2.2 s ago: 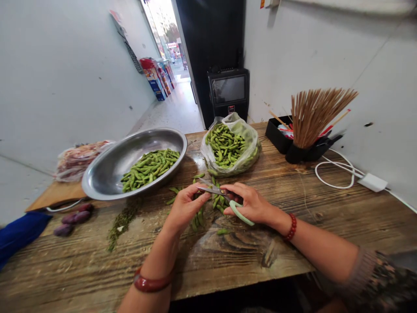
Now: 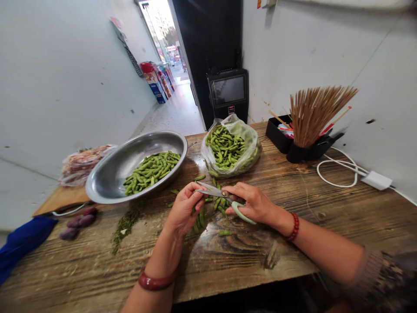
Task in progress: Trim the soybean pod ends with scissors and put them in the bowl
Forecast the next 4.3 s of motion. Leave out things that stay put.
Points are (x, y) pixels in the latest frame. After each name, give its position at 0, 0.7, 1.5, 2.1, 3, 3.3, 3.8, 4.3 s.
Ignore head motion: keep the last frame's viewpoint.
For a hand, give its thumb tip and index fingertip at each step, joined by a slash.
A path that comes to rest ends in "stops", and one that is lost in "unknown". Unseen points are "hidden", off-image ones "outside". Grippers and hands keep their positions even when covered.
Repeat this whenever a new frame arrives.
handful of soybean pods: hidden (179, 200) (192, 197) hidden hidden hidden hidden hidden
left hand: (205, 191)/(202, 193) (183, 181)/(181, 193) (206, 197)/(207, 194) (201, 190)/(198, 188) (215, 200)/(217, 196) (212, 199)/(212, 198) (204, 191)/(201, 190) (207, 192)/(206, 193)

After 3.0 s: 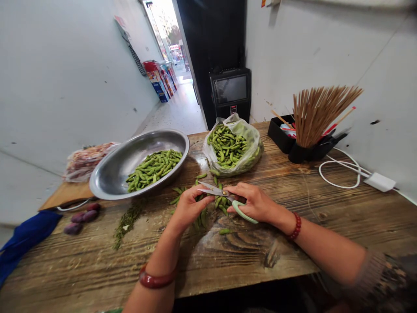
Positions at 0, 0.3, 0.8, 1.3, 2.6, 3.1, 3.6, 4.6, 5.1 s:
scissors with pale green handles: (229, 199) (230, 198) (232, 194) (230, 197) (237, 190) (237, 188) (236, 184) (242, 179) (245, 177)
pile of loose soybean pods: (212, 207) (212, 207) (212, 207) (212, 207) (212, 207) (212, 207) (204, 203) (216, 203) (211, 202)
green soybean pod: (201, 197) (200, 195) (199, 188) (200, 190) (181, 187) hidden hidden hidden hidden
left hand: (216, 198)/(218, 194) (213, 197)/(213, 197) (205, 189)/(203, 188) (208, 190)/(207, 191) (182, 180)/(183, 183) (151, 157)/(145, 151) (182, 211)/(178, 196) (255, 233)/(265, 216) (263, 228)/(268, 225)
right hand: (229, 212)/(224, 193) (229, 211)/(224, 194) (228, 208)/(225, 187) (229, 211)/(223, 189) (230, 198)/(229, 182) (232, 197)/(230, 180) (232, 192)/(232, 176) (236, 185)/(236, 169) (238, 182)/(238, 167)

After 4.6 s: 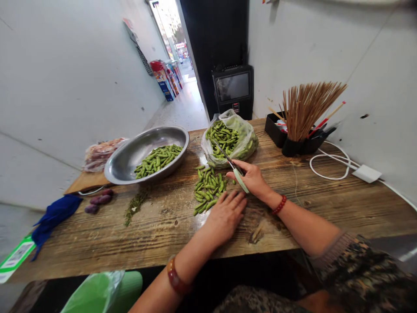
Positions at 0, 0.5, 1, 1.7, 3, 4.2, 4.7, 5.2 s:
scissors with pale green handles: (234, 170) (236, 167) (232, 169) (228, 181) (227, 180) (222, 185) (228, 180) (228, 179)
pile of loose soybean pods: (208, 188) (206, 188) (202, 175) (196, 189) stops
green soybean pod: hidden hidden hidden (200, 175) (195, 174) (196, 181) (189, 178) hidden
left hand: (243, 215)/(253, 202) (249, 211)/(254, 209) (217, 189)/(226, 187) (201, 177)/(203, 172) (199, 176)/(197, 175) (207, 181)/(209, 179) (190, 174)/(192, 169) (207, 189)/(206, 188)
right hand: (228, 174)/(229, 161) (229, 171)/(231, 159) (227, 175)/(228, 163) (222, 190)/(221, 175) (221, 191)/(221, 175) (221, 198)/(217, 179) (222, 188)/(222, 173) (222, 188)/(222, 172)

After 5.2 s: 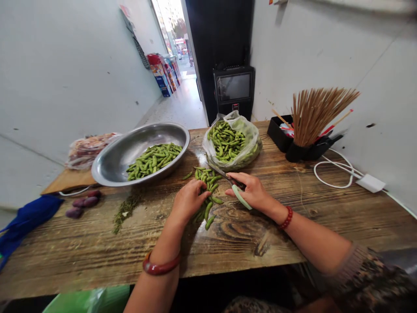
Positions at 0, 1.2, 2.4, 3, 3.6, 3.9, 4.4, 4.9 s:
scissors with pale green handles: (232, 183) (226, 193) (225, 191) (225, 192) (230, 184) stops
green soybean pod: hidden (198, 187) (196, 185) (197, 187) (186, 181) hidden hidden hidden
left hand: (208, 193)/(206, 192) (213, 186)/(215, 187) (207, 185)/(207, 179) (211, 186)/(213, 185) (189, 174)/(191, 176) (193, 178)/(196, 176) (200, 186)/(194, 190) (206, 184)/(205, 183)
right hand: (226, 193)/(226, 176) (224, 207)/(219, 182) (224, 205)/(220, 182) (224, 207)/(220, 183) (225, 196)/(224, 179) stops

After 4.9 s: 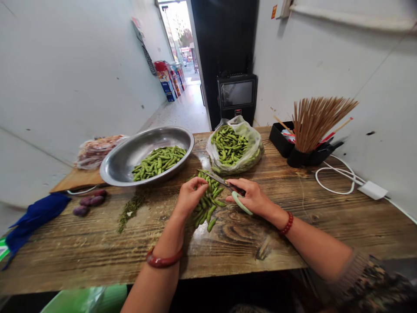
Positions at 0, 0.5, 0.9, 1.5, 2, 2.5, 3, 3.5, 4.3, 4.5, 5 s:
left hand: (209, 186)/(208, 185) (204, 180)/(205, 178) (207, 183)/(205, 183) (217, 191)/(216, 188) (215, 190)/(214, 188) (207, 182)/(207, 180) (211, 187)/(211, 183) (212, 188)/(212, 185) (200, 187)/(200, 188) (200, 193)/(200, 193) (205, 184)/(206, 183)
right hand: (228, 199)/(226, 184) (228, 200)/(225, 184) (227, 202)/(225, 184) (226, 208)/(223, 186) (227, 206)/(223, 189) (227, 203)/(225, 183) (227, 206)/(223, 185) (228, 205)/(223, 186) (228, 200)/(226, 183) stops

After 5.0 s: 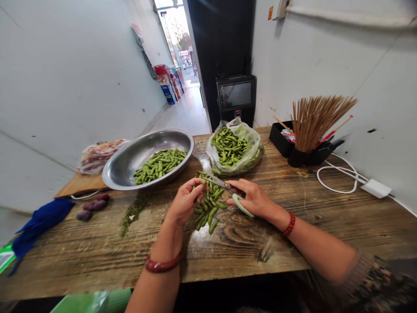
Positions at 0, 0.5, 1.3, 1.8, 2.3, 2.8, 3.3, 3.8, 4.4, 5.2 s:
handful of soybean pods: hidden hidden hidden hidden (197, 203) (199, 207) (189, 200) (182, 196) (175, 192) hidden
left hand: (206, 186)/(207, 185) (215, 192)/(216, 190) (216, 194)/(217, 192) (204, 184)/(205, 182) (208, 187)/(209, 185) (213, 189)/(213, 190) (200, 184)/(200, 184) (211, 189)/(211, 190) (172, 176)/(177, 181) (200, 189)/(197, 192)

